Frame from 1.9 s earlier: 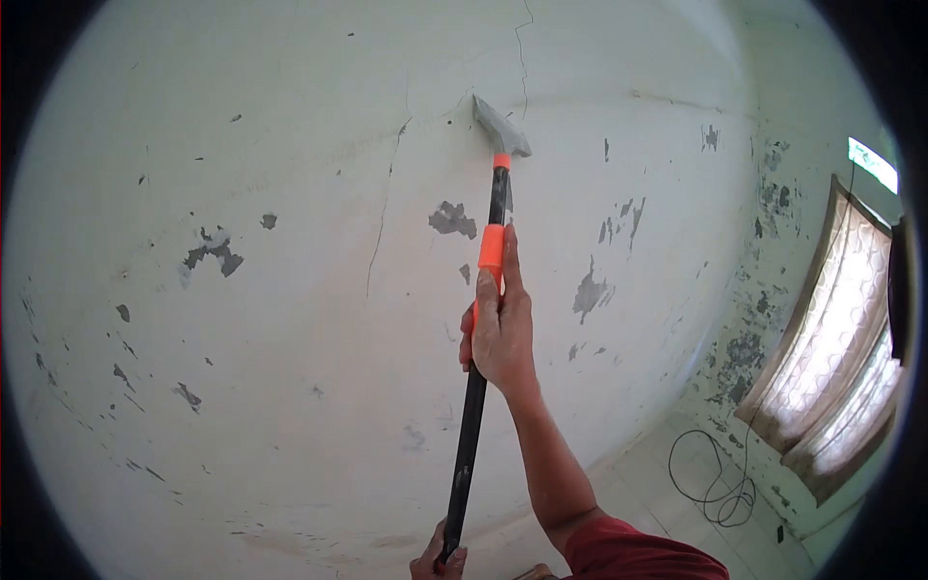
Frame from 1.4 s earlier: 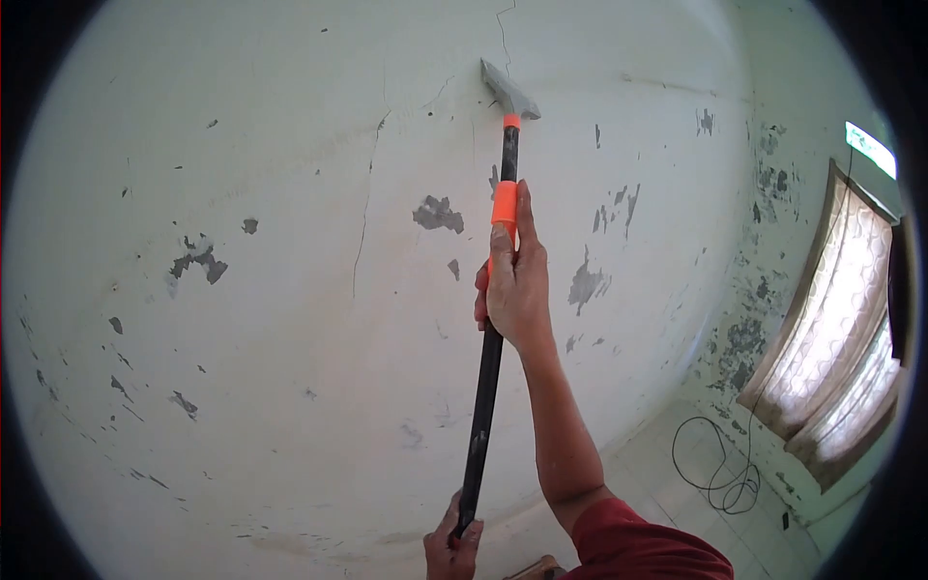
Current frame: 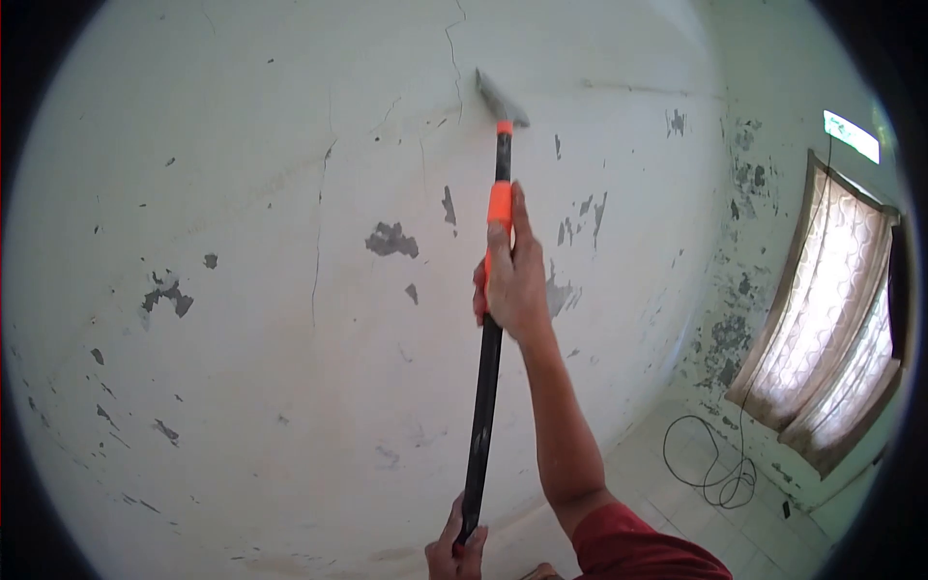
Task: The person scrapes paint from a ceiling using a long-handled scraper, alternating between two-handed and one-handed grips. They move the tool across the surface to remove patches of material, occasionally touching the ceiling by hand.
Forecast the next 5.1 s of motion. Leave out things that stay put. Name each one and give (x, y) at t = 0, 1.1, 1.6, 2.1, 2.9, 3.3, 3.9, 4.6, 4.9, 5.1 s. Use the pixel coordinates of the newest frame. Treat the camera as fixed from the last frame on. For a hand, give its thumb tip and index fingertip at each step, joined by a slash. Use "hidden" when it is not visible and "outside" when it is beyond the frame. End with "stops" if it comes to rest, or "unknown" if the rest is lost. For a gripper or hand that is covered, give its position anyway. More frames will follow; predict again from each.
long-handled black and orange scraper: (493, 307) (522, 305) (549, 266) (564, 278) (502, 369) (523, 344) (512, 373) (571, 235) (557, 238) (554, 240)
left hand: (480, 527)/(460, 494) (500, 522)/(480, 490) (522, 493)/(501, 455) (534, 510)/(513, 465) (474, 544)/(459, 517) (497, 536)/(478, 507) (501, 545)/(484, 520) (541, 436)/(525, 400) (519, 427)/(505, 393) (512, 426)/(499, 395)
right hand: (501, 226)/(522, 192) (529, 229)/(547, 201) (554, 194)/(568, 174) (567, 200)/(576, 182) (509, 300)/(531, 267) (530, 275)/(548, 246) (514, 303)/(534, 268) (576, 164)/(590, 146) (565, 165)/(588, 148) (562, 166)/(587, 146)

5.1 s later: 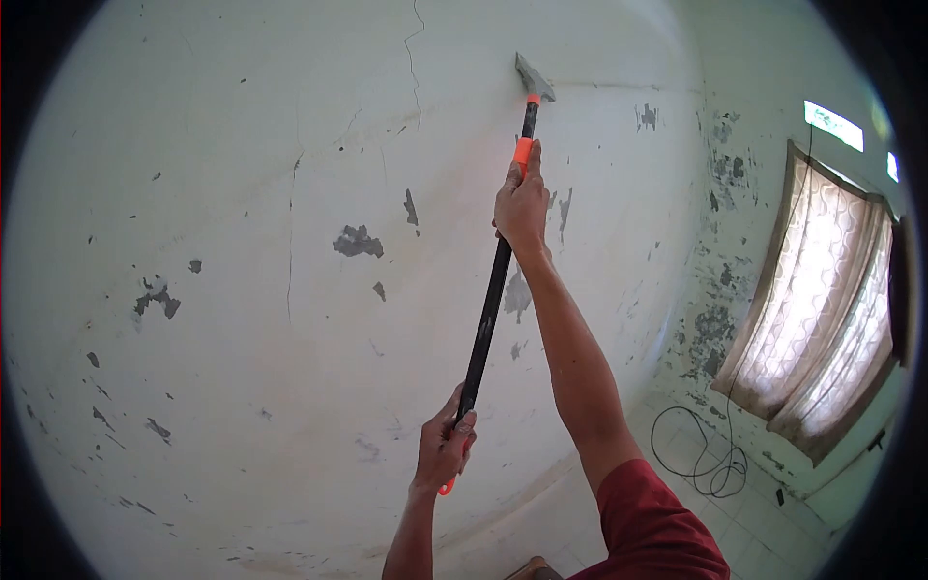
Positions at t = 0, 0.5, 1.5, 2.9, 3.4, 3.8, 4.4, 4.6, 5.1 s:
long-handled black and orange scraper: (508, 236) (512, 256) (508, 271) (483, 312) (412, 395) (403, 411) (399, 353) (402, 387) (473, 434)
left hand: (473, 414)/(462, 385) (483, 440)/(470, 408) (488, 467)/(467, 436) (473, 509)/(452, 478) (453, 557)/(438, 532) (437, 558)/(427, 536) (454, 526)/(440, 502) (452, 536)/(456, 522) (80, 321)/(94, 337)
right hand: (516, 166)/(541, 145) (520, 185)/(535, 170) (547, 77)/(556, 82) (531, 467)/(534, 468) (412, 391)/(419, 343) (383, 403)/(399, 359) (372, 356)/(386, 307) (395, 389)/(405, 343) (464, 433)/(471, 383)

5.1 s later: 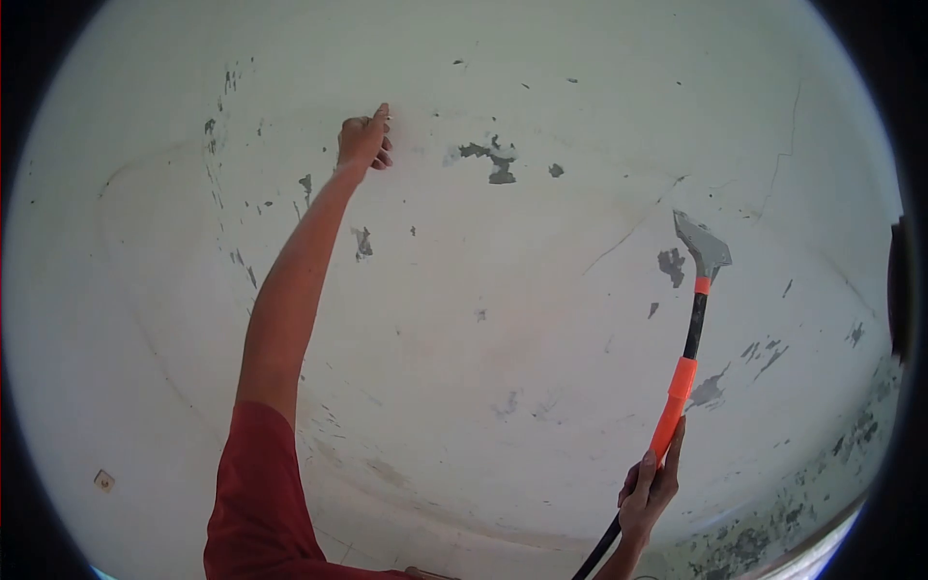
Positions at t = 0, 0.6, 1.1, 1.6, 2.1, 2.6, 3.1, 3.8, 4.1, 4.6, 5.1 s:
long-handled black and orange scraper: (655, 457) (575, 491) (555, 483) (496, 422) (476, 322) (448, 300) (445, 302) (441, 320) (446, 339) (442, 332) (432, 290)
left hand: (387, 107)/(386, 131) (391, 109)/(389, 127) (366, 196)/(364, 206) (487, 388)/(512, 379) (482, 277)/(473, 271) (446, 260)/(435, 259) (443, 265)/(435, 264) (439, 284)/(428, 284) (443, 301)/(434, 301) (435, 301)/(429, 294) (429, 251)/(423, 250)
right hand: (656, 452)/(681, 423) (570, 488)/(593, 447) (546, 479)/(566, 439) (481, 419)/(508, 381) (533, 525)/(531, 495) (506, 518)/(514, 479) (511, 518)/(519, 480) (501, 531)/(510, 494) (493, 533)/(500, 500) unknown

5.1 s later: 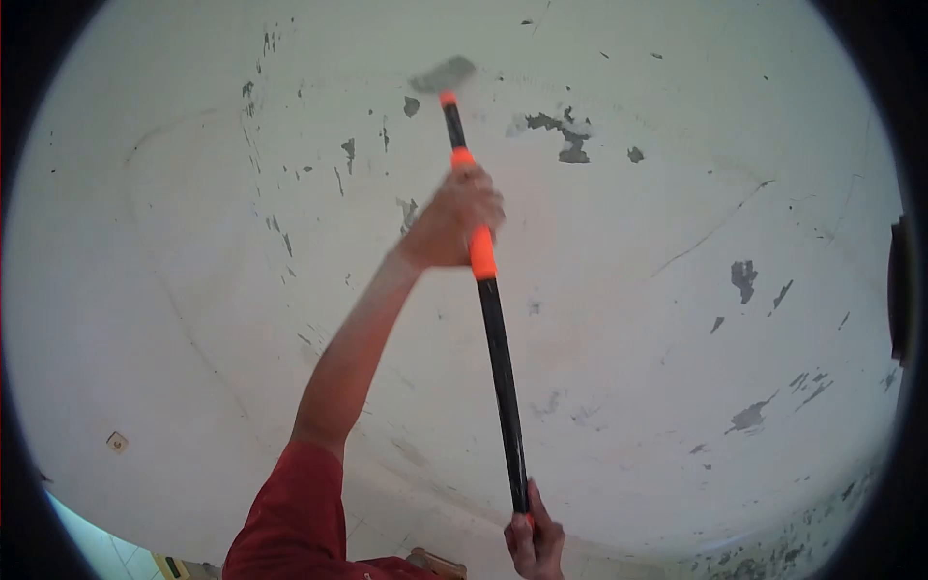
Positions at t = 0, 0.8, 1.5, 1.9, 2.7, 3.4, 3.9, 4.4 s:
long-handled black and orange scraper: (486, 278) (552, 403) (544, 363) (535, 338) (532, 350) (563, 355) (578, 330) (591, 294)
left hand: (485, 232)/(479, 231) (559, 360)/(556, 362) (552, 314)/(546, 314) (539, 293)/(533, 294) (533, 305)/(531, 306) (565, 303)/(561, 303) (584, 290)/(579, 285) (594, 241)/(588, 238)
right hand: (516, 520)/(528, 482) (537, 554)/(539, 538) (536, 543)/(546, 522) (529, 542)/(539, 519) (527, 539)/(534, 520) (540, 549)/(541, 529) (544, 550)/(544, 530) (551, 549)/(553, 518)

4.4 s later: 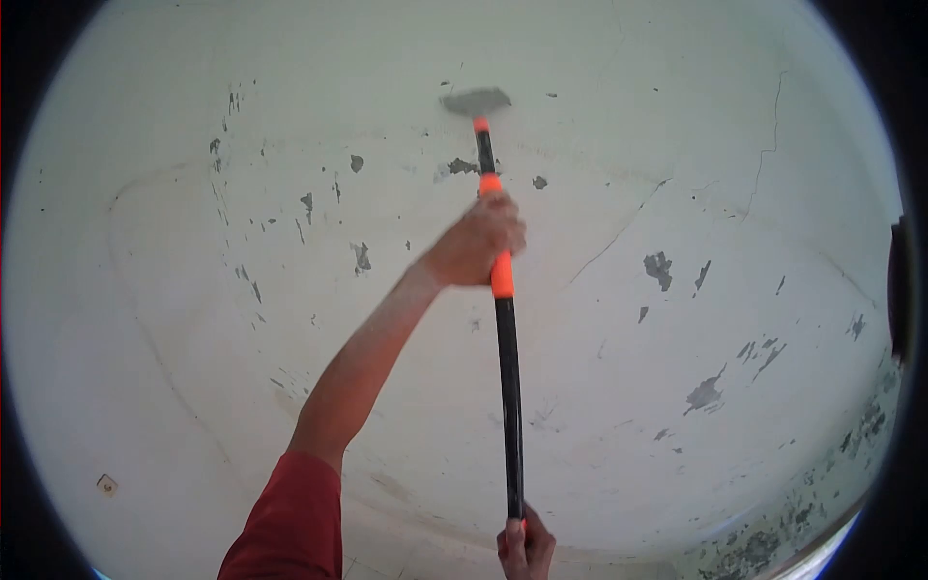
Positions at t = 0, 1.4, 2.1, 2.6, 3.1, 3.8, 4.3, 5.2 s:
long-handled black and orange scraper: (503, 297) (542, 215) (549, 195) (513, 232) (481, 148) (427, 230) (365, 152) (350, 214)
left hand: (503, 257)/(495, 255) (535, 174)/(533, 168) (542, 159)/(535, 152) (509, 190)/(505, 189) (484, 119)/(475, 113) (449, 227)/(430, 227) (384, 145)/(375, 148) (366, 195)/(356, 205)
right hand: (513, 521)/(513, 497) (545, 503)/(548, 455) (564, 485)/(551, 445) (529, 498)/(520, 463) (525, 447)/(517, 402) (496, 478)/(489, 445) (429, 401)/(435, 363) (409, 434)/(415, 399)

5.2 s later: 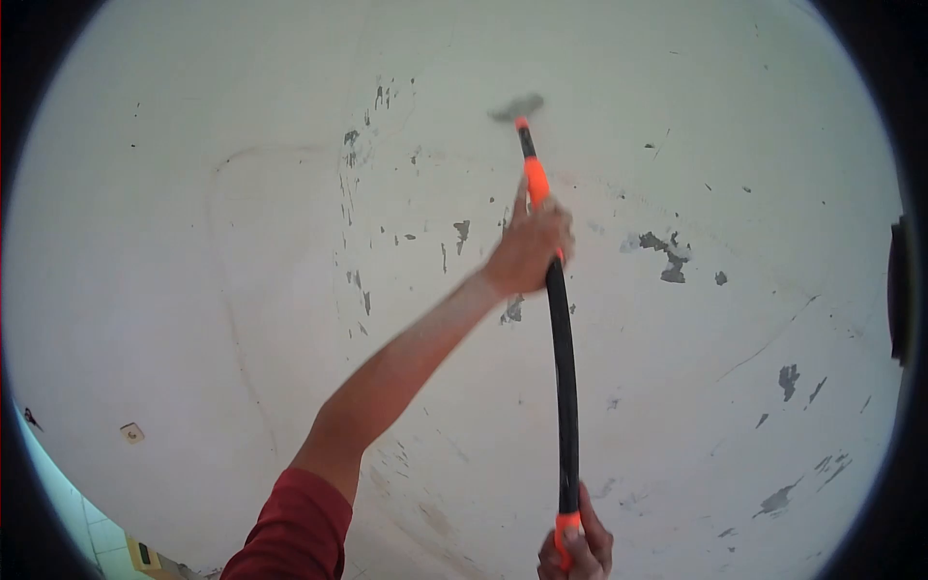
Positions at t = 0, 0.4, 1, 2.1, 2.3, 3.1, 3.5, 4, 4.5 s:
long-handled black and orange scraper: (555, 273) (564, 334) (485, 241) (483, 338) (525, 393) (504, 323) (623, 425) (571, 274) (654, 447)
left hand: (562, 251)/(552, 260) (566, 313)/(558, 322) (493, 225)/(487, 229) (493, 318)/(485, 324) (529, 371)/(523, 379) (509, 298)/(502, 304) (630, 400)/(620, 409) (568, 248)/(562, 252) (664, 422)/(653, 429)
right hand: (567, 525)/(572, 485) (601, 559)/(603, 521) (527, 458)/(536, 422) (516, 556)/(521, 520) (565, 569)/(546, 562) (544, 535)/(548, 501) outside (591, 530)/(597, 489) outside

